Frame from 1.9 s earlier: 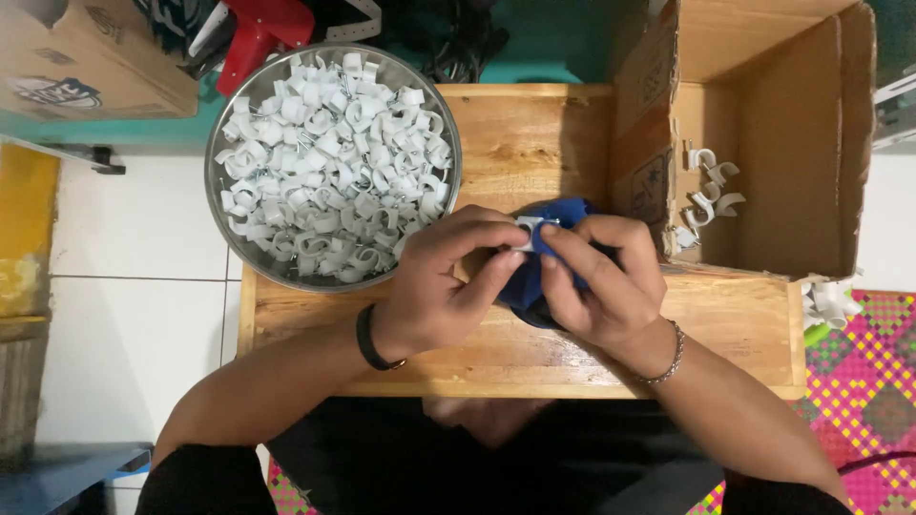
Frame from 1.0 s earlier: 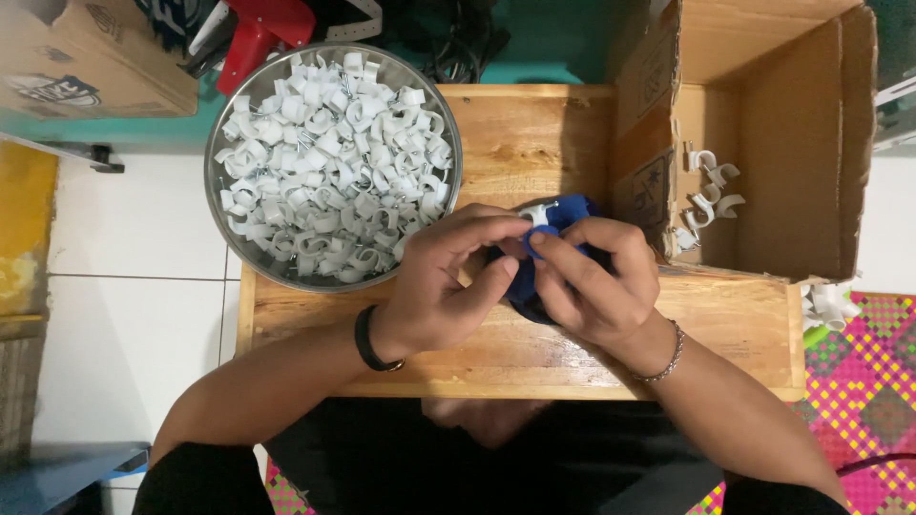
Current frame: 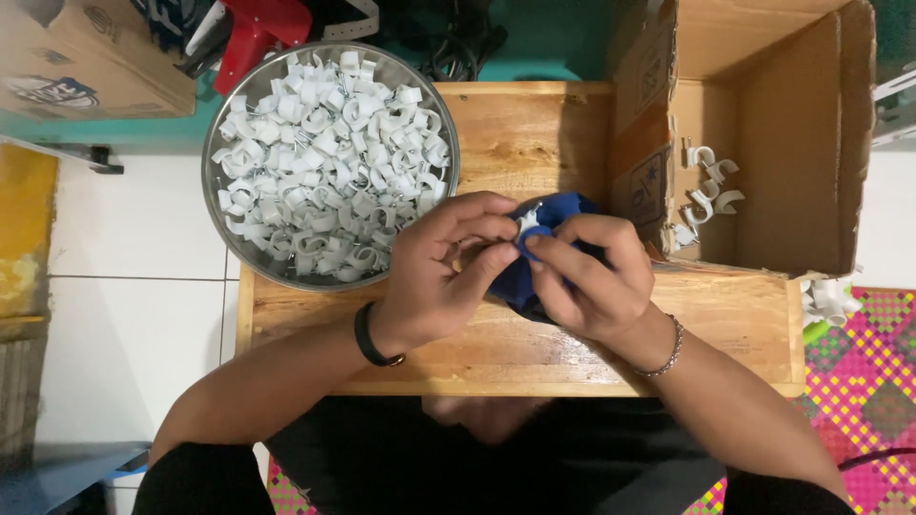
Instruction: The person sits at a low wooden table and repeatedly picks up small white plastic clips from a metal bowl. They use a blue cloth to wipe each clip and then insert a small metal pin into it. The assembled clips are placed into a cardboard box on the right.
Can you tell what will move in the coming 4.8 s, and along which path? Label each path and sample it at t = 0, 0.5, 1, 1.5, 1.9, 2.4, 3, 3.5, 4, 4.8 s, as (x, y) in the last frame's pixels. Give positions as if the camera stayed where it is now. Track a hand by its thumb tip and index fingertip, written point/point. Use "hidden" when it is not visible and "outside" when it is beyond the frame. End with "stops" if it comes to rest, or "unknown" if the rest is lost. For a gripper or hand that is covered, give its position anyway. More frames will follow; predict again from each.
blue cloth: (541, 257) (539, 272) (542, 271) (541, 275) (547, 273) (548, 269) (543, 261) (556, 256) (804, 295) (738, 293)
white plastic clip: (527, 225) (528, 237) (524, 250) (527, 258) (528, 268) (526, 263) (530, 253) (534, 239) (765, 189) (780, 164)
left hand: (513, 243)/(514, 203) (519, 246)/(518, 212) (528, 265)/(524, 221) (528, 270)/(527, 242) (528, 279)/(531, 257) (532, 277)/(529, 242) (526, 265)/(534, 236) (530, 257)/(535, 222) (750, 200)/(782, 168) (787, 171)/(771, 165)
right hand: (538, 250)/(528, 240) (543, 255)/(539, 245) (551, 241)/(550, 228) (549, 266)/(549, 246) (552, 273)/(549, 252) (548, 274)/(546, 257) (554, 253)/(546, 236) (548, 266)/(541, 247) outside (820, 196)/(824, 183)

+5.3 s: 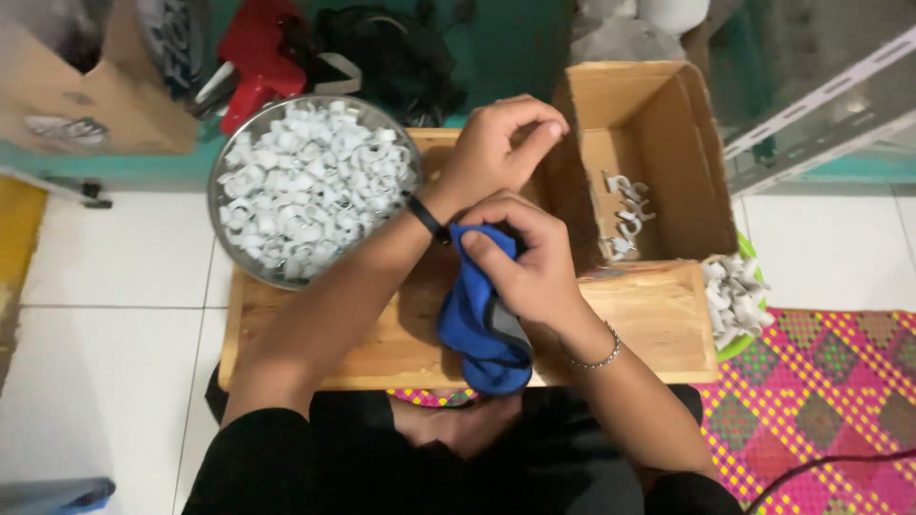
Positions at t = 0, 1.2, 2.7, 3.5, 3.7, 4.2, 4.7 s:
blue cloth: (482, 312) (395, 277) (484, 277) (476, 274) (478, 275) (476, 270) (475, 268)
white plastic clip: hidden (324, 209) (478, 232) (472, 241) (473, 235) stops
left hand: (560, 125)/(570, 131) (332, 214)/(326, 200) (476, 244)/(474, 212) (477, 255)/(468, 228) (479, 254)/(471, 218) (468, 237)/(467, 212) (472, 241)/(468, 216)
right hand: (464, 233)/(460, 225) (359, 208)/(350, 197) (495, 248)/(504, 225) (490, 251)/(489, 236) (485, 248)/(489, 235) (476, 257)/(477, 245) (481, 245)/(483, 234)

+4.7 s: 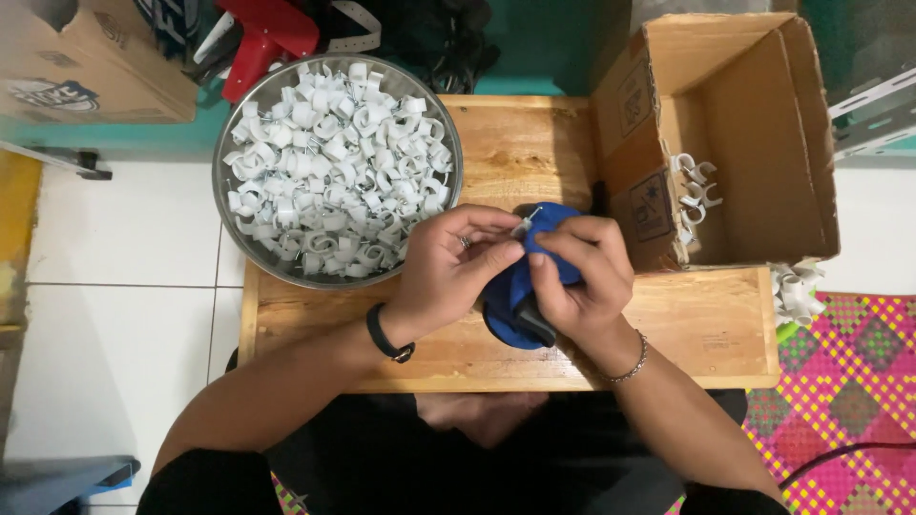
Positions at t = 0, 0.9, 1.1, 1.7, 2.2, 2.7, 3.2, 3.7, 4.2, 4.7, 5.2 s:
white plastic clip: (522, 229) (525, 230) (523, 236) (509, 220) (507, 218) (510, 217) (508, 224) (512, 219) (511, 222) (504, 236) (521, 228)
left hand: (524, 245)/(517, 213) (515, 245)/(516, 216) (525, 255)/(523, 221) (508, 242)/(505, 197) (508, 242)/(498, 206) (506, 239)/(497, 207) (513, 249)/(504, 217) (510, 241)/(505, 209) (513, 246)/(506, 212) (502, 231)/(507, 215) (521, 248)/(522, 209)
right hand: (534, 250)/(536, 236) (530, 261)/(525, 250) (540, 252)/(537, 236) (521, 243)/(516, 226) (524, 242)/(519, 225) (520, 248)/(514, 237) (528, 243)/(520, 229) (523, 245)/(518, 231) (527, 240)/(526, 225) (519, 245)/(515, 231) (537, 231)/(532, 214)

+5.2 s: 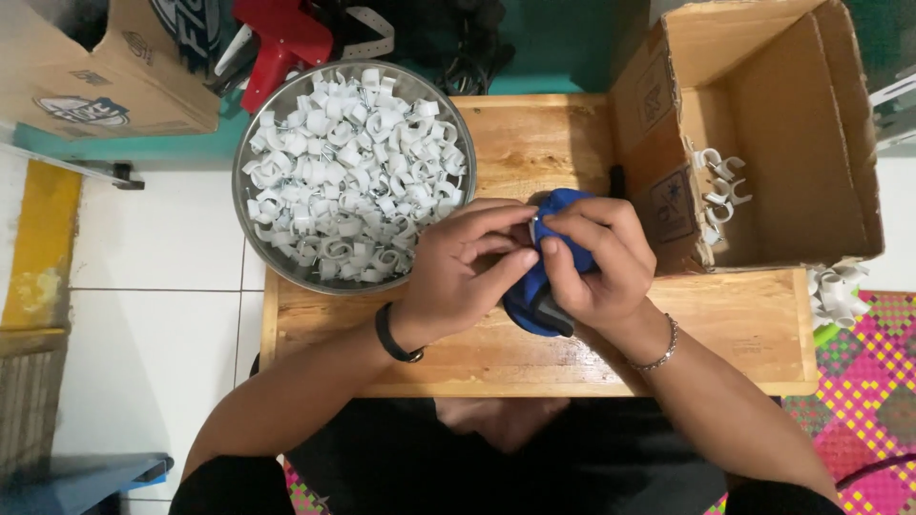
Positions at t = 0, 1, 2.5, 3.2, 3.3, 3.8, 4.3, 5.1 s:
left hand: (535, 250)/(535, 211) (523, 241)/(523, 211) (525, 244)/(539, 219) (520, 240)/(533, 211) (517, 234)/(529, 208) (523, 238)/(531, 212) stops
right hand: (550, 234)/(545, 215) (541, 248)/(536, 235) (544, 258)/(546, 242) (542, 248)/(546, 231) (537, 252)/(536, 238) (543, 253)/(543, 239) (556, 242)/(555, 226) (549, 243)/(548, 230)

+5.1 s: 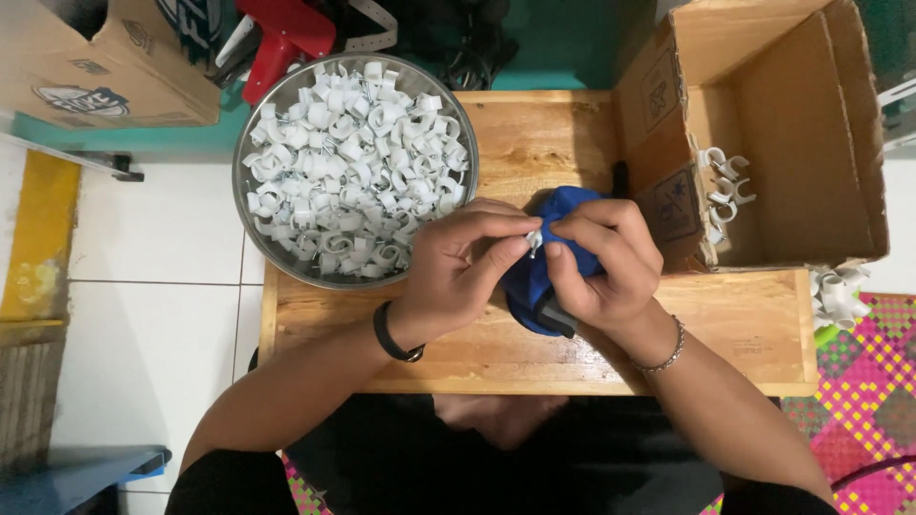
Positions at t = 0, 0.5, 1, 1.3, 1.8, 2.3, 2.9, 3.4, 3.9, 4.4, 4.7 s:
white plastic clip: (534, 239) (533, 226) (543, 227) (537, 225) (529, 230) (526, 223) stops
left hand: (528, 238)/(538, 221) (524, 237)/(524, 223) (535, 244)/(539, 218) (537, 247)/(531, 207) (538, 245)/(529, 203) (536, 245)/(525, 198) (534, 245)/(524, 208) (532, 241)/(523, 208) (530, 235)/(526, 204) stops
right hand: (552, 239)/(551, 226) (547, 248)/(546, 234) (548, 253)/(550, 239) (549, 243)/(551, 231) (546, 239)/(548, 225) (547, 243)/(545, 228) (548, 252)/(545, 238) (549, 254)/(543, 242) (544, 252)/(534, 240) (546, 245)/(538, 230) (546, 245)/(538, 233)

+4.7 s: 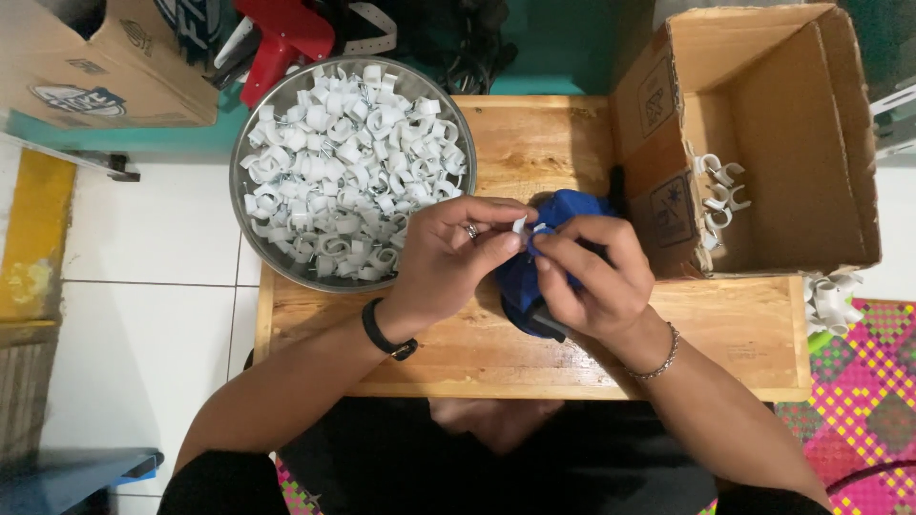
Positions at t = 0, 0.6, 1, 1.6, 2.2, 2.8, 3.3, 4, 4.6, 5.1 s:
white plastic clip: (525, 227) (530, 230) (529, 228) (530, 236) (534, 233) (535, 238) (538, 243) (531, 228) (532, 237) (530, 235)
left hand: (522, 234)/(525, 207) (523, 236)/(520, 215) (525, 239)/(523, 227) (533, 251)/(524, 218) (533, 255)/(530, 221) (533, 253)/(529, 225) (536, 253)/(534, 231) (526, 245)/(518, 225) (531, 253)/(524, 219) (529, 248)/(530, 207)
right hand: (544, 251)/(536, 239) (560, 241)/(557, 225) (544, 248)/(542, 234) (551, 241)/(551, 224) (549, 248)/(546, 233) (553, 239)/(552, 226) (556, 237)/(553, 226) (539, 260)/(534, 246) (554, 242)/(555, 231) (548, 242)/(550, 230)

